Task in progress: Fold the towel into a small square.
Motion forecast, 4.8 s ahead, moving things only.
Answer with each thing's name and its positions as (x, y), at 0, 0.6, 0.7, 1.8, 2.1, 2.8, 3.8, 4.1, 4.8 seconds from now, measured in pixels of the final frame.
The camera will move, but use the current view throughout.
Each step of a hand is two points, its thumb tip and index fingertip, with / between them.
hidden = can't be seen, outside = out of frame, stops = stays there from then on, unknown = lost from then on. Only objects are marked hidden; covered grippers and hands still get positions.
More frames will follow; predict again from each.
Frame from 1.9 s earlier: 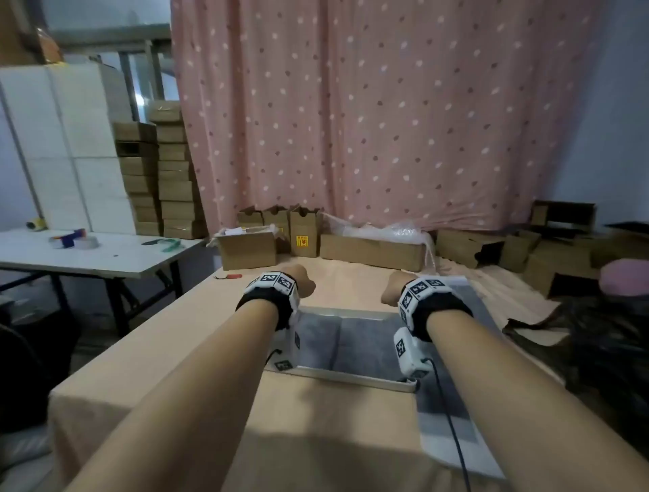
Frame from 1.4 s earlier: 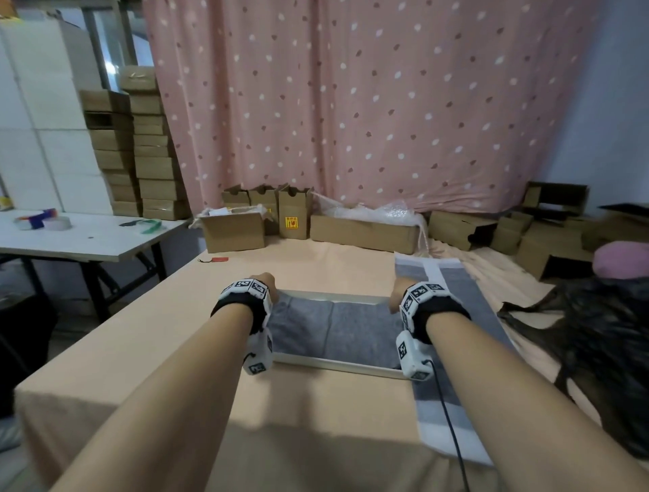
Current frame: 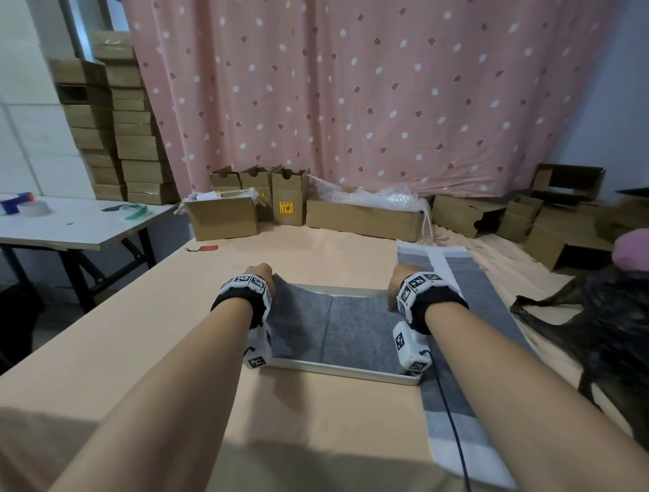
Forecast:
grey and white towel: (335, 329) (363, 286) (373, 278) (425, 276) (429, 278) (429, 287) (430, 266) (422, 261) (423, 254)
left hand: (270, 302)/(265, 290) (283, 255)/(283, 248) (292, 245)/(290, 241) (368, 233)/(370, 228) (397, 236)/(406, 239) (404, 243)/(422, 236) (395, 266)/(390, 258) (389, 259)/(386, 251) (379, 259)/(383, 248)
right hand: (397, 298)/(401, 295) (434, 247)/(443, 247) (444, 237)/(452, 243) (478, 236)/(472, 236) (433, 218)/(436, 235) (424, 242)/(426, 241) (459, 218)/(449, 203) (449, 256)/(440, 248) (453, 255)/(439, 242)

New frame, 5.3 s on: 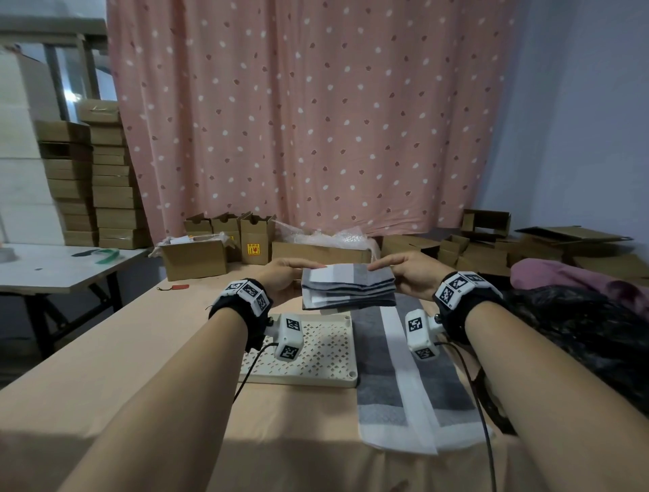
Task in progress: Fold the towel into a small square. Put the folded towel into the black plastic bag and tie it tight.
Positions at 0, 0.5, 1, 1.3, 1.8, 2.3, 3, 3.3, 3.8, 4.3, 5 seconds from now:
grey and white towel: (348, 285) (347, 290) (351, 306) (345, 279) (354, 282) (353, 284) (355, 291) (356, 291) (362, 300) (380, 299) (416, 299)
left hand: (310, 277)/(324, 274) (318, 284)/(320, 284) (347, 300)/(345, 299) (340, 278)/(336, 280) (335, 290)/(343, 280) (326, 284)/(344, 272) (349, 291)/(345, 280) (353, 292)/(349, 285) (358, 310)/(359, 300) (378, 315)/(370, 302) (430, 311)/(403, 302)
right hand: (384, 274)/(371, 272) (368, 281)/(367, 269) (354, 284)/(345, 260) (351, 278)/(357, 278) (364, 285)/(358, 276) (374, 280)/(357, 272) (378, 273)/(359, 273) (357, 280)/(361, 287) (365, 303)/(362, 290) (385, 311)/(380, 294) (488, 361)/(500, 351)

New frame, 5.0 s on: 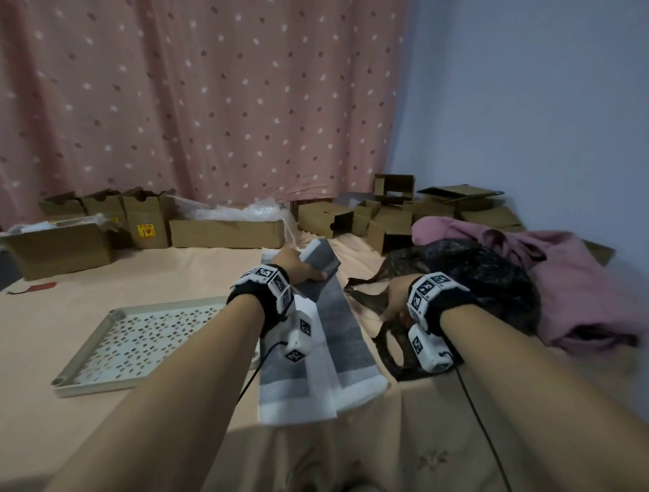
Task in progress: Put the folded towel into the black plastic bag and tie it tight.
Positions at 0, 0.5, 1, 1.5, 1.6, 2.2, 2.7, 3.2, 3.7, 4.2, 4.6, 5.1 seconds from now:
grey and white towel: (317, 267) (325, 272) (359, 265) (365, 266) (365, 265) (244, 154) (194, 237) (256, 264) (264, 276) (269, 268) (271, 273) (271, 286)
black plastic bag: (469, 287) (469, 287) (441, 284) (433, 285) (430, 289) (340, 231) (273, 259) (286, 275) (283, 273) (277, 278) (285, 275) (294, 285)
left hand: (330, 277)/(306, 271) (344, 282)/(316, 278) (376, 267)/(355, 275) (378, 265)/(361, 275) (378, 262)/(355, 273) (257, 158)/(239, 168) (208, 243)/(180, 243) (255, 275)/(244, 264) (261, 292)/(253, 275) (263, 277)/(257, 263) (281, 275)/(261, 266) (249, 273)/(242, 273)
right hand: (386, 317)/(398, 305) (353, 310)/(356, 341) (419, 291)/(412, 298) (418, 294)/(414, 293) (416, 287)/(414, 287) (372, 157)/(361, 153) (314, 212)/(309, 212) (311, 196)/(303, 201) (301, 207)/(297, 210) (281, 212)/(277, 212) (306, 196)/(301, 199) (311, 197)/(306, 198)

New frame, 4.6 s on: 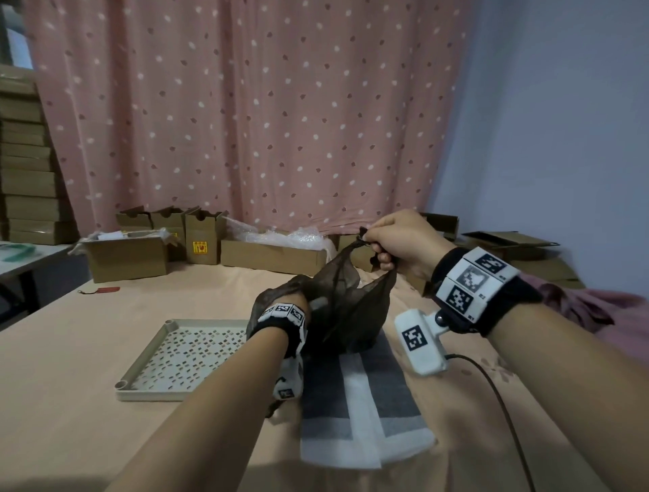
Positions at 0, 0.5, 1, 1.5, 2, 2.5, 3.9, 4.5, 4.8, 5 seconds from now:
grey and white towel: (318, 304) (326, 320) (322, 319) hidden hidden hidden hidden hidden hidden hidden
left hand: (329, 308)/(309, 296) (300, 303)/(293, 302) (258, 292)/(258, 296) (314, 200)/(320, 187) (355, 222)/(350, 232) (358, 234)/(357, 237) (340, 231)/(336, 235) (342, 240)/(343, 237) (340, 250)/(341, 240) (337, 249)/(334, 243)
right hand: (370, 238)/(364, 239) (373, 238)/(367, 239) (388, 233)/(383, 231) (372, 198)/(365, 191) (350, 212)/(351, 210) (337, 204)/(342, 203) (317, 250)/(315, 240) (337, 243)/(336, 255) (339, 235)/(344, 256) (348, 238)/(347, 253)

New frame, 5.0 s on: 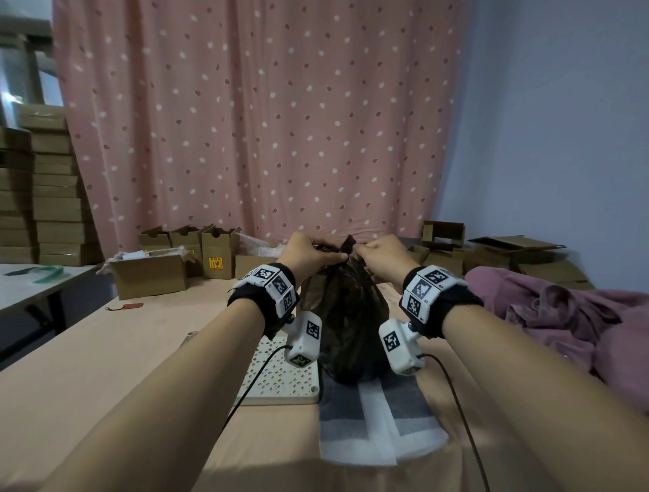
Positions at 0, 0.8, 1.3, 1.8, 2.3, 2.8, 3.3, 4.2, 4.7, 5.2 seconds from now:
black plastic bag: (347, 324) (350, 331) (349, 327) (347, 325) (345, 326) (348, 325) (356, 346) (353, 346) (362, 342) (356, 339)
left hand: (345, 258)/(342, 253) (341, 259)/(337, 260) (342, 258)/(336, 264) (333, 259)/(328, 267) (328, 258)/(328, 265) (293, 271)/(297, 279) (346, 335)/(346, 319) (363, 343)/(349, 313) (361, 302)/(359, 294) (337, 292)/(346, 286)
right hand: (355, 248)/(355, 261) (340, 276)/(334, 263) (348, 270)/(344, 278) (346, 246)/(351, 258) (349, 267)/(349, 273) (390, 277)/(390, 284) (343, 347)/(354, 294) (366, 315)/(366, 320) (354, 275)/(340, 275) (328, 301)/(354, 270)

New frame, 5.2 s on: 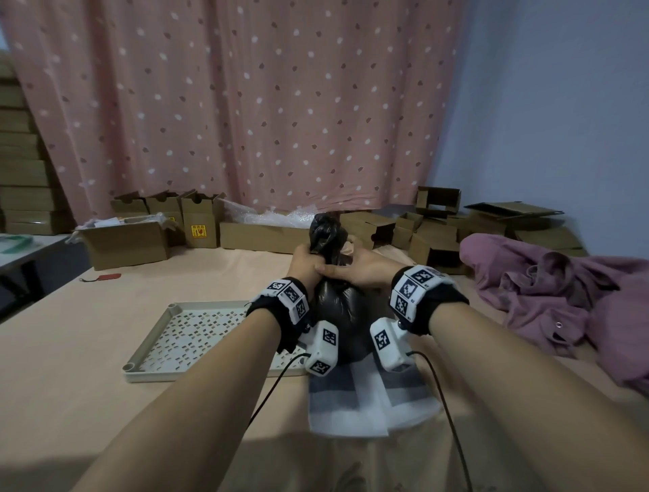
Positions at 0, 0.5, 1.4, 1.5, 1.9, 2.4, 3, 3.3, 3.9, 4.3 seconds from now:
black plastic bag: (347, 309) (348, 319) (350, 325) (351, 325) (348, 325) (346, 328) (347, 340) (338, 345) stops
left hand: (326, 260)/(336, 254) (334, 253)/(342, 254) (340, 253)/(341, 259) (339, 255)/(342, 259) (336, 256)/(340, 257) (331, 259)/(336, 263) (328, 281)/(333, 277) (329, 303)/(324, 294) (328, 349)/(324, 335) (324, 342)/(318, 334)
right hand: (317, 270)/(346, 237) (320, 307)/(326, 272) (329, 304)/(329, 288) (329, 304)/(331, 289) (326, 302)/(328, 290) (325, 305)/(331, 295) (326, 318)/(331, 308) (334, 328)/(338, 321) (334, 302)/(329, 284) (331, 329)/(333, 322)

